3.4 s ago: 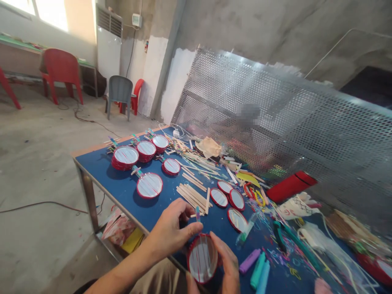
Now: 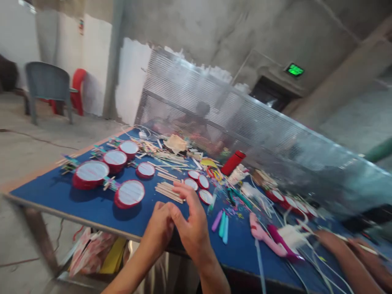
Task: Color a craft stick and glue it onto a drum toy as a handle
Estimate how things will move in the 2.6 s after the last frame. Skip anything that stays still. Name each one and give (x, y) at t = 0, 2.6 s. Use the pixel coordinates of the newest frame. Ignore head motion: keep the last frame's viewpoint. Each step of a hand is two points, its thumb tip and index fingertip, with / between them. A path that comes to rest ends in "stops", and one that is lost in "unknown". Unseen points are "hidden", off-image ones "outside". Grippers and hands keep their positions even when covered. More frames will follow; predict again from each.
right hand: (173, 203)/(173, 189) (219, 230)/(214, 230)

